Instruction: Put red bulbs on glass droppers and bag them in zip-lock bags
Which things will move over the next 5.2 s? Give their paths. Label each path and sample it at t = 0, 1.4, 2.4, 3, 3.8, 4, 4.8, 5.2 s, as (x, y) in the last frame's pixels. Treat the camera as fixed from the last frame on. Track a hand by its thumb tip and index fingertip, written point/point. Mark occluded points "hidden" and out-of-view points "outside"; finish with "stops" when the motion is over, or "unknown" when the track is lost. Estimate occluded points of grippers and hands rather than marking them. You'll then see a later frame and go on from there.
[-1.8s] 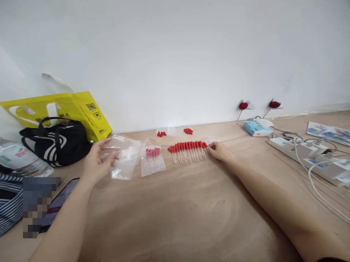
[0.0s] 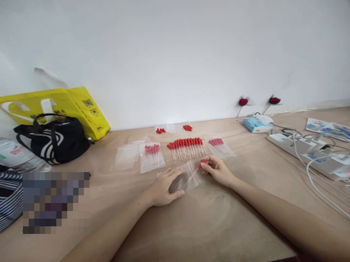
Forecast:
glass dropper with red bulb: (196, 170) (188, 184) stops
glass dropper with red bulb: (203, 147) (202, 146) (205, 157) (196, 167) (192, 176) (189, 180) (188, 178) (188, 178)
left hand: (183, 193)/(185, 172) (183, 193)/(187, 179) (178, 191)/(185, 173) (179, 194)/(184, 173) (179, 195)/(185, 173) (179, 195)/(185, 174) (180, 196)/(186, 178) (179, 192)/(186, 179)
right hand: (201, 164)/(202, 163) (201, 143)/(201, 142) (207, 154)/(210, 150) (197, 166)/(198, 160) (197, 172)/(195, 169) (195, 172)/(199, 176) unknown

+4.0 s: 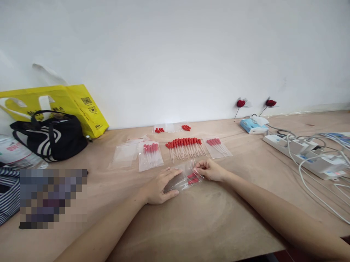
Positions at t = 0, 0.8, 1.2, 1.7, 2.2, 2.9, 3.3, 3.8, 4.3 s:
glass dropper with red bulb: (202, 148) (204, 147) (205, 147) (195, 162) (191, 166) (186, 173) stops

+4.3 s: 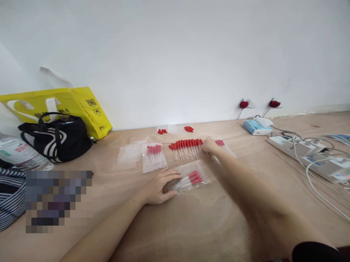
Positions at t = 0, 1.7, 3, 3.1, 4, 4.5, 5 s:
glass dropper with red bulb: (202, 147) hidden (189, 174) (189, 174) (189, 174) (189, 174) hidden
glass dropper with red bulb: (198, 148) (198, 148) (214, 155) (212, 157) (194, 170) (188, 172) hidden

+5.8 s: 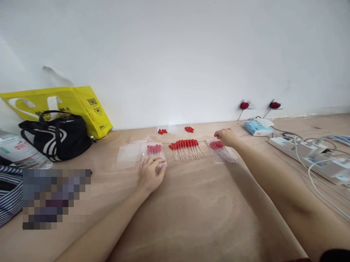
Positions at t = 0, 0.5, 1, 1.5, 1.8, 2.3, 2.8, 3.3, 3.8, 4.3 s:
clear zip-lock bag: (129, 156) (130, 153) (151, 162) (187, 178) (190, 177) stops
glass dropper with red bulb: (199, 148) (199, 148) (201, 145) (216, 157) (212, 162) (211, 161) (196, 175) (190, 178) stops
glass dropper with red bulb: (196, 148) (196, 148) (196, 148) (196, 148) (196, 148) (196, 148) (196, 148) (196, 148) (196, 148) (203, 147)
left hand: (163, 165)/(164, 163) (131, 158)/(129, 158) unknown
right hand: (219, 137)/(216, 138) (202, 148)/(202, 148) (203, 148)/(200, 146) (211, 158)/(218, 142) (211, 158)/(216, 148) (211, 156)/(215, 152) (201, 173)/(202, 170) (200, 174)/(196, 177) (197, 143)/(197, 145) (201, 138)/(201, 142)

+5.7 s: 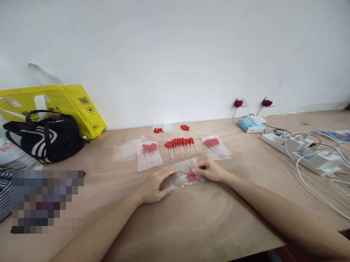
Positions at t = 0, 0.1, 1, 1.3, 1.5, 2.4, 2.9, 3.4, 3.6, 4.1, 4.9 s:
glass dropper with red bulb: (194, 146) (194, 146) (199, 143) (209, 154) (207, 155) (187, 170) stops
glass dropper with red bulb: (190, 147) (190, 147) (190, 147) (190, 147) (190, 147) (190, 147) (190, 147) (197, 142) (207, 144) (201, 157) (188, 170)
left hand: (173, 188)/(178, 172) (173, 188)/(178, 172) (173, 189)/(178, 173) (173, 188)/(178, 173) (173, 188)/(178, 173) (174, 187)/(179, 171) (173, 187)/(175, 180) (172, 188)/(177, 177) (173, 188)/(179, 176) (174, 187)/(180, 176) (173, 187)/(179, 171)
right hand: (193, 171)/(196, 176) (196, 167)/(197, 170) (200, 135)/(198, 140) (213, 144)/(214, 142) (212, 146)/(214, 145) (189, 166)/(190, 168) (197, 148)/(197, 147) (192, 144)/(191, 136) (206, 143)/(211, 131) (205, 150)/(207, 148) (192, 164)/(191, 168)

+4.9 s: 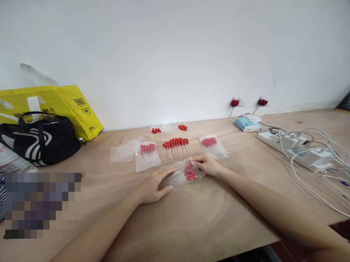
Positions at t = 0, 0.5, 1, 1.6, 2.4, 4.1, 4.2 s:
clear zip-lock bag: (185, 172) (184, 172) (185, 173) (185, 173) (183, 173) (215, 149) (216, 146)
glass dropper with red bulb: (189, 147) (189, 147) (195, 143) (203, 155) (184, 168) hidden hidden
right hand: (190, 164)/(189, 168) (194, 147)/(193, 147) (191, 142)/(192, 136) (203, 151)/(207, 148) (189, 161)/(191, 162) (210, 140)/(207, 140) (203, 150)/(199, 150)

